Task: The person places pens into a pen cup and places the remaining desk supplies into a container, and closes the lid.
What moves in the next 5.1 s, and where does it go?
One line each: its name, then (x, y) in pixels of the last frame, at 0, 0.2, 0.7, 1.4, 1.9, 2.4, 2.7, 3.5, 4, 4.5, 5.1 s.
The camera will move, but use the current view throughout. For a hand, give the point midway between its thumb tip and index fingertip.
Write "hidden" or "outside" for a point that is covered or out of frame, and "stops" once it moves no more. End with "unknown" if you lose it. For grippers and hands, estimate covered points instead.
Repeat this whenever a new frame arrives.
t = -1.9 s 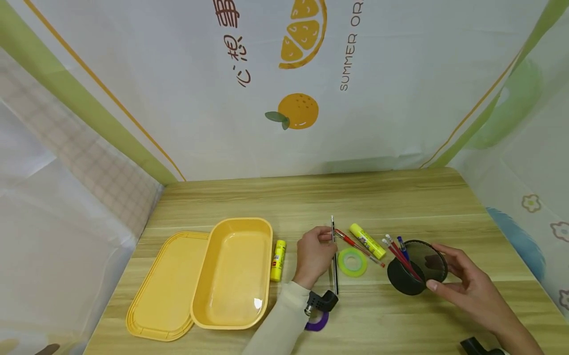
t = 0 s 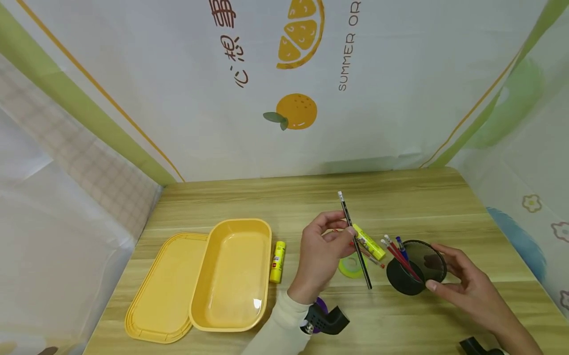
black pencil with white eraser: (356, 241) (361, 240) (381, 242) (393, 255) (399, 260) stops
left hand: (349, 224) (352, 223) (366, 229) (380, 247) (386, 254) (386, 255) (381, 251) (344, 231) (339, 231) stops

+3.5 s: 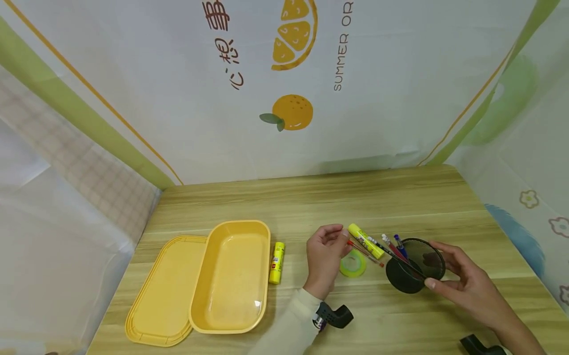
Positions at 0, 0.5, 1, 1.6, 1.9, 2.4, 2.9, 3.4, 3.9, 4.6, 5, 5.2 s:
red gel pen: (358, 248) (358, 248) (358, 248) (354, 249) (355, 255) (350, 258) (345, 252) (339, 244) (339, 243) (336, 246) (347, 251) hidden
left hand: (343, 230) (337, 231) (335, 232) (338, 230) (339, 234) (339, 235) (336, 229) (329, 223) (329, 221) stops

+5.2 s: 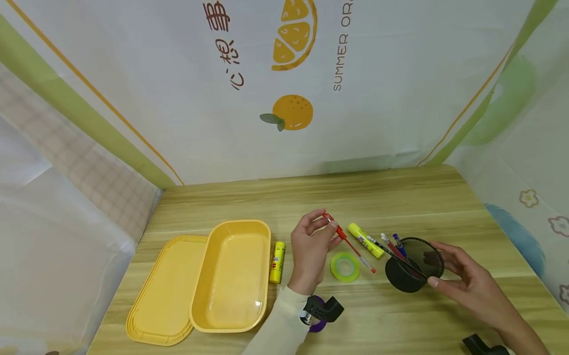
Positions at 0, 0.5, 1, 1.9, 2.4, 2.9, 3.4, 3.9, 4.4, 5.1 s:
red gel pen: (349, 243) (362, 241) (375, 242) (382, 246) (388, 254) (396, 257) stops
left hand: (329, 217) (339, 216) (355, 223) (368, 240) (378, 248) (387, 252) (391, 255) (388, 255) (371, 251) (333, 247)

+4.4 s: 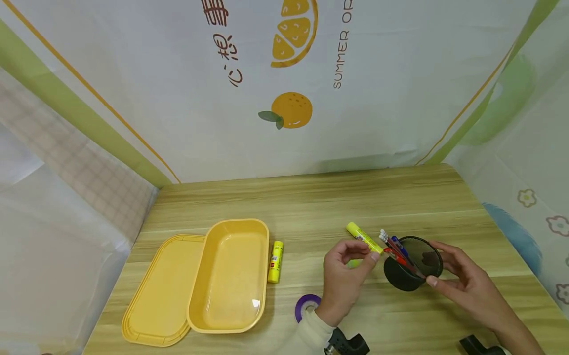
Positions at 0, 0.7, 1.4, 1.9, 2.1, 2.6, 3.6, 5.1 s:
purple tape roll: (309, 311) (309, 311) (309, 311) (309, 311) (309, 311) (309, 311) (310, 314) (301, 282)
left hand: (371, 251) (332, 247) (266, 243) (213, 256) (199, 267) (186, 281) (192, 292) (193, 295)
right hand: (426, 260) (433, 252) (412, 265) (360, 277) (342, 285) (319, 298) (302, 319) (296, 286)

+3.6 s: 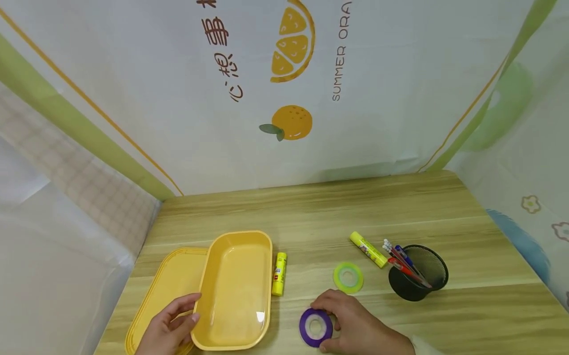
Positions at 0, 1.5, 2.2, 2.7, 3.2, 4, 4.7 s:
purple tape roll: (316, 327) (306, 293) (285, 280) (277, 274) (264, 268) (248, 264) (235, 261)
right hand: (308, 332) (300, 298) (280, 285) (272, 278) (257, 272) (240, 266) (228, 264)

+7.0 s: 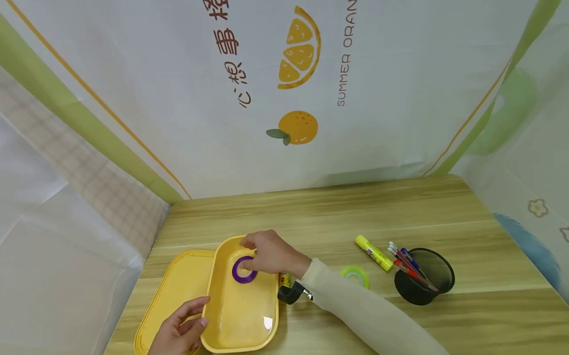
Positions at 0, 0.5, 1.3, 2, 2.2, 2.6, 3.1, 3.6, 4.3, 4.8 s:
yellow glue stick: (285, 281) (285, 281) (285, 281) (285, 281) (285, 281) (284, 277) (286, 278) (290, 281) (297, 271) (296, 266)
right hand: (236, 257) (248, 248) (269, 248) (276, 257) (279, 260) (277, 266) (279, 267) (281, 272) (285, 263) (285, 258)

